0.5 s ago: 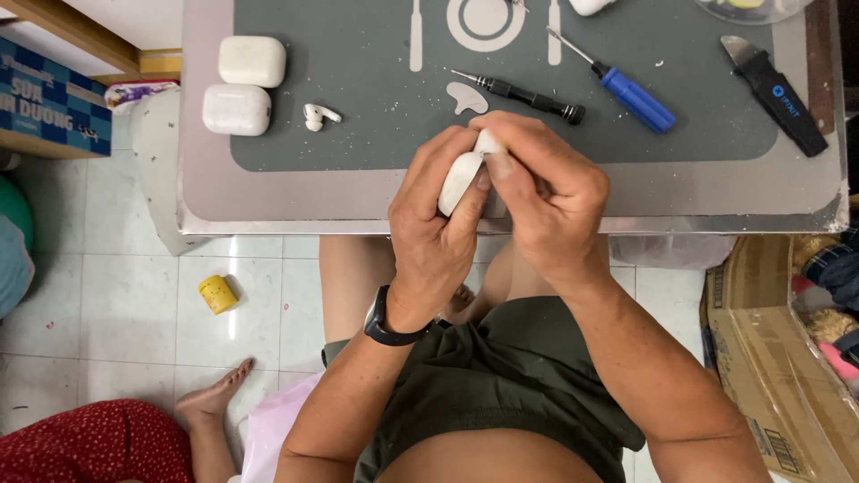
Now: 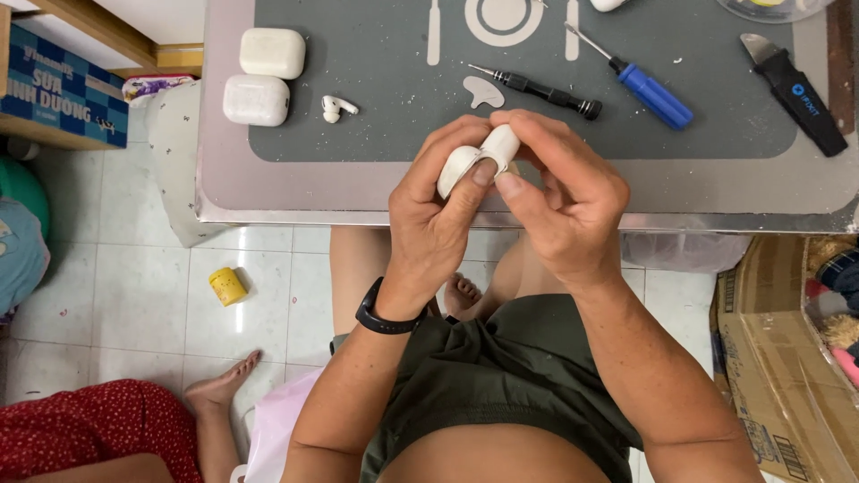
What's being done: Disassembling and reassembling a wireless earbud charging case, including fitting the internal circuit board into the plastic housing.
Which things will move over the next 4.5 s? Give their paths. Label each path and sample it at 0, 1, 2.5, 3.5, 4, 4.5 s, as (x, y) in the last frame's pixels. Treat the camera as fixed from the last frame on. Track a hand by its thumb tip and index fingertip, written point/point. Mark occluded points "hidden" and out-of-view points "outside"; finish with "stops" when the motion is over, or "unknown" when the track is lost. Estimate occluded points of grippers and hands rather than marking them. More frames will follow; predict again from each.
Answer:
white earbud charging case: (479, 161) (487, 146) (463, 146) (469, 137) (462, 136) (456, 83)
left hand: (490, 166)/(496, 140) (491, 186)/(477, 109) (415, 131)/(432, 112) (455, 153)/(456, 110) (439, 152)/(455, 106) (468, 126)/(433, 62)
right hand: (503, 173)/(509, 126) (510, 153)/(520, 108) (500, 156)/(517, 100) (496, 132)/(483, 107) (506, 108)/(502, 121) (498, 124)/(483, 65)

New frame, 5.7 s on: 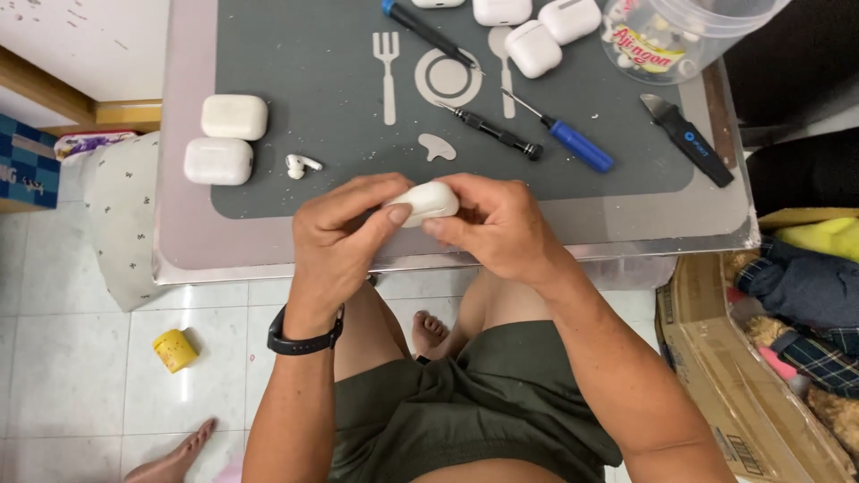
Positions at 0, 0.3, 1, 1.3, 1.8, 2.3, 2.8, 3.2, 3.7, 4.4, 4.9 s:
white earbud charging case: (424, 204) (415, 194) (419, 209) (420, 212) (428, 210) (432, 209) (448, 205) (430, 206) (437, 201) (420, 214) (411, 212)
left hand: (407, 201)/(402, 176) (405, 205)/(397, 170) (389, 203)/(391, 172) (386, 213)/(389, 178) (385, 221)/(393, 186) (391, 223)/(395, 191) (386, 228)/(392, 191) (412, 234)/(403, 204) (396, 213)/(395, 179) (373, 198)/(388, 187) (403, 218)/(398, 194)
right hand: (424, 228)/(420, 200) (429, 216)/(426, 193) (422, 228)/(427, 187) (425, 232)/(433, 190) (434, 232)/(442, 185) (436, 231)/(446, 185) (442, 227)/(457, 182) (441, 226)/(448, 190) (438, 229)/(440, 191) (424, 242)/(423, 200) (427, 232)/(426, 196)

